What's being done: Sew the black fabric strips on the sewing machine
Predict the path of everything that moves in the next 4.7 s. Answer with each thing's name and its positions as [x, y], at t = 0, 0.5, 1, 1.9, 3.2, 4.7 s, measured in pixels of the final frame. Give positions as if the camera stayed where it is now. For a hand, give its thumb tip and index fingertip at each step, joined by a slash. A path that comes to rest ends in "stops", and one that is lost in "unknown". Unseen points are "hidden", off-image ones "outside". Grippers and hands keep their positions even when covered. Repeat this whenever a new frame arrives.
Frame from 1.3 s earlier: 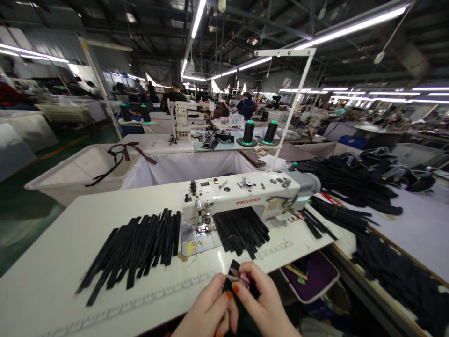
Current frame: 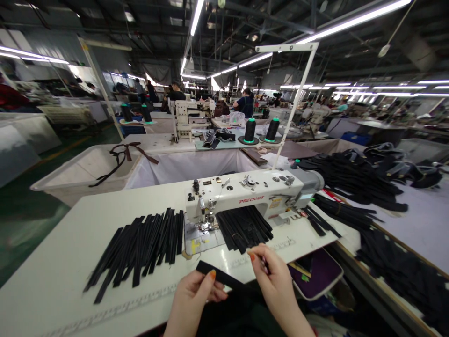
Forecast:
thread snips: [264, 265] [232, 277] [230, 278] [246, 295] [297, 229] [297, 229]
black fabric strip: [224, 279] [225, 277] [223, 280] [218, 285] [203, 266] [202, 246]
left hand: [218, 269]/[219, 287] [217, 273]/[218, 283] [219, 276]/[222, 287] [207, 256]/[215, 274] [206, 248]/[202, 242] [194, 244]/[200, 232]
right hand: [253, 258]/[249, 259] [235, 280]/[229, 271] [230, 281]/[228, 284] [230, 297]/[235, 304] [211, 302]/[199, 300] [208, 267]/[201, 262]

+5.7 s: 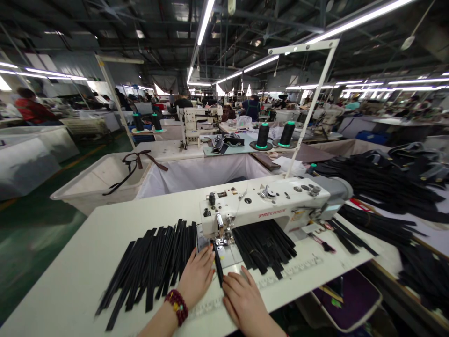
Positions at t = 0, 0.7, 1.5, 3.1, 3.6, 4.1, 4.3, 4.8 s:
black fabric strip: [217, 263] [215, 245] [212, 239] [170, 249] stops
black fabric strip: hidden hidden hidden hidden [271, 246] [223, 299] [220, 294] [224, 282]
left hand: [211, 268]/[217, 254] [209, 260]/[215, 248] [208, 259]/[215, 247] unknown
right hand: [223, 296]/[220, 287] [220, 261]/[214, 259] [230, 286]/[223, 282] [261, 235]/[264, 235] [268, 229]/[266, 232] [237, 335]/outside [235, 324]/[226, 325] [230, 327]/[219, 318]

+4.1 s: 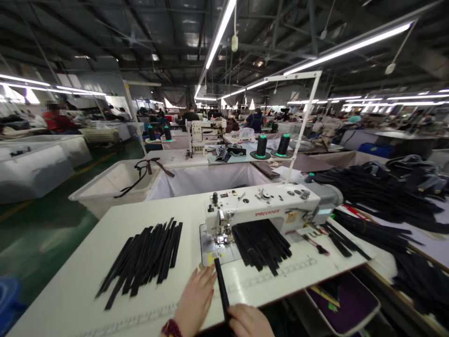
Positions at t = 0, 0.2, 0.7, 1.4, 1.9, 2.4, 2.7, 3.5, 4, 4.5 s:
black fabric strip: [222, 289] [219, 286] [224, 276] [221, 276] [219, 275] [219, 269] [219, 268] [220, 269] [219, 262] [218, 254]
left hand: [205, 287]/[220, 271] [206, 278]/[216, 265] [213, 269]/[221, 258] [214, 268]/[220, 257] [213, 269]/[219, 257] [212, 266]/[217, 254] [212, 264]/[217, 253] [212, 268]/[219, 256] [212, 262]/[217, 251] [212, 259]/[217, 247]
right hand: [234, 321]/[228, 323] [233, 310]/[225, 311] [228, 316]/[218, 307] [222, 318]/[222, 304] [224, 301]/[221, 305] [228, 290]/[221, 293] [231, 292]/[221, 291] [226, 296]/[223, 292] [223, 289]/[220, 281] [220, 272]/[216, 264]

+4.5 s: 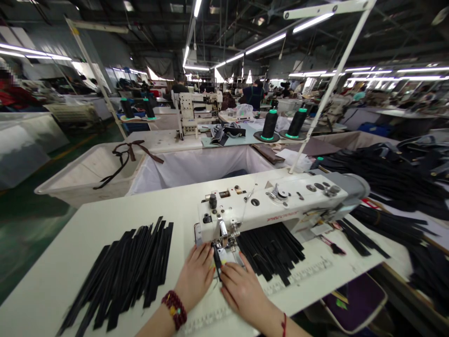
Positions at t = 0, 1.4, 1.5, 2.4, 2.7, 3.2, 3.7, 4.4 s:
black fabric strip: [217, 262] [206, 249] [201, 256] [222, 285] [220, 280] [223, 285] [223, 291] [218, 265]
left hand: [211, 267]/[216, 251] [200, 230]/[201, 233] [187, 242]/[185, 247] [211, 275]/[216, 258] [212, 271]/[217, 254] [213, 269]/[218, 253] [214, 280]/[219, 263] [211, 265]/[217, 249]
right hand: [221, 287]/[217, 278] [219, 262]/[213, 255] [221, 262]/[214, 255] [224, 308]/[219, 302] [225, 302]/[219, 298] [225, 299]/[220, 294] [231, 316]/[222, 304] [221, 282]/[215, 273]

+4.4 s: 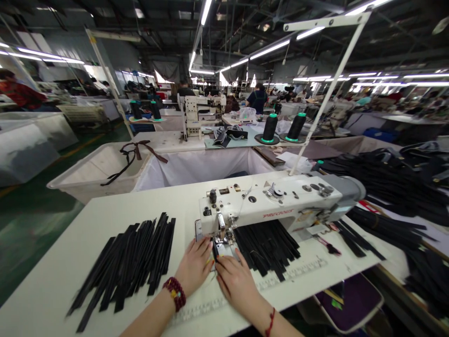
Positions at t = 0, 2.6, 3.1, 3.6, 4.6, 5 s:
black fabric strip: [215, 253] hidden [181, 252] stops
black fabric strip: hidden hidden hidden [270, 250] [217, 275] [217, 265]

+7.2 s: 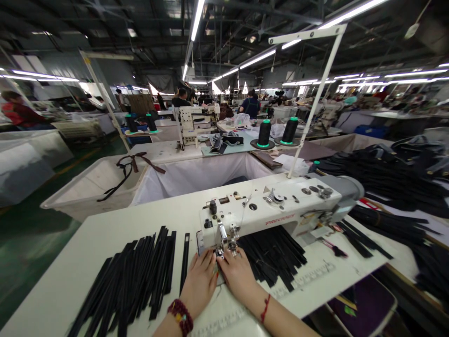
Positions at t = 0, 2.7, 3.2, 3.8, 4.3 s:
black fabric strip: [218, 259] hidden [225, 296] [224, 285] [226, 288]

